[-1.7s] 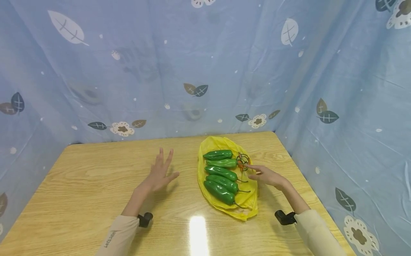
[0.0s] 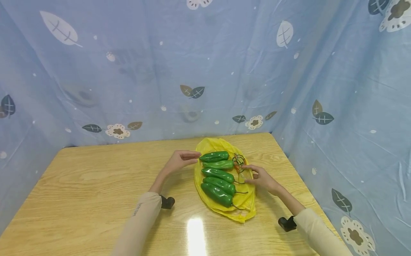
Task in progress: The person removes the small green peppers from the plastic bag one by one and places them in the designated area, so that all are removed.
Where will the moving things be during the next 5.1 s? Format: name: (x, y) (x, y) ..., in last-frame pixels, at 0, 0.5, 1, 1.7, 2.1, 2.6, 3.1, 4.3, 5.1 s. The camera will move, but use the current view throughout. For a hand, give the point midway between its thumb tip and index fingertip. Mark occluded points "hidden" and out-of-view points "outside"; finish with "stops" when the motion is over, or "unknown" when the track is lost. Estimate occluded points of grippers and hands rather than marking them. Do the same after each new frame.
dark green pepper: (215, 156) (215, 156) (215, 156) (215, 156) (215, 156) (218, 157) (219, 157) (214, 154) (197, 158)
left hand: (200, 158) (205, 155) (203, 156) (208, 157) (210, 155) (213, 157) (215, 160) (209, 156) (192, 160)

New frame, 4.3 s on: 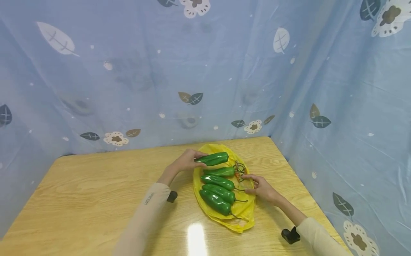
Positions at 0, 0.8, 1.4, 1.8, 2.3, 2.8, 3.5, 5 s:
dark green pepper: (213, 159) (196, 164) (180, 168) (174, 164) (167, 156) (168, 151) (172, 151) (175, 155)
left hand: (208, 162) (192, 166) (175, 170) (169, 166) (162, 160) (164, 153) (168, 153) (170, 156)

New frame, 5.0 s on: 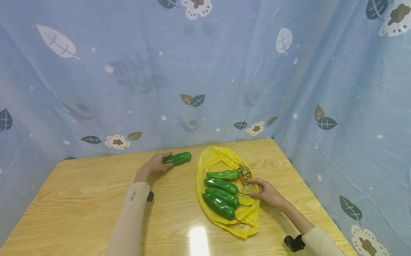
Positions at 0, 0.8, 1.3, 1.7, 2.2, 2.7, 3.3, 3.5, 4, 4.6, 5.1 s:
left hand: (172, 159) (169, 156) (172, 157) (177, 160) (182, 161) (191, 166) (205, 169) (209, 169) (215, 170) (221, 170) (222, 173)

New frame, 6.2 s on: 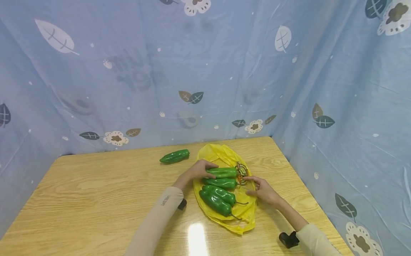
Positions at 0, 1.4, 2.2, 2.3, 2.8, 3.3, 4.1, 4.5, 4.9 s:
light green pepper: (222, 173) (193, 169) (171, 167) (169, 168) (167, 174) (169, 171) (173, 169) stops
left hand: (218, 173) (189, 171) (166, 170) (164, 171) (162, 176) (164, 172) (168, 171) (167, 168) (170, 166)
right hand: (246, 186) (250, 185) (249, 185) (249, 185) (249, 184) (250, 184) (254, 183) stops

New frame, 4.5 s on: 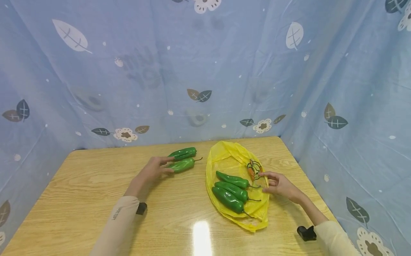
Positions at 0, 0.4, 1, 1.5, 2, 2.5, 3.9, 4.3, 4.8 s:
green pepper with long stem: (234, 180) (234, 180) (234, 180) (234, 180) (234, 180) (234, 180) (241, 173) (230, 163) (212, 154)
left hand: (174, 165) (177, 164) (195, 174) (208, 180) (227, 173) (232, 174) (233, 175) (223, 165) (207, 158)

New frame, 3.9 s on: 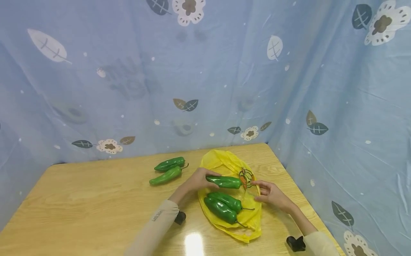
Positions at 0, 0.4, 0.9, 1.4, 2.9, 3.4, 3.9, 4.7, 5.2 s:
green pepper with long stem: (225, 182) (215, 171) (199, 163) (186, 169) (170, 191) stops
left hand: (222, 183) (212, 173) (195, 167) (183, 173) (165, 194) (166, 193) (165, 192) (194, 183) (213, 196)

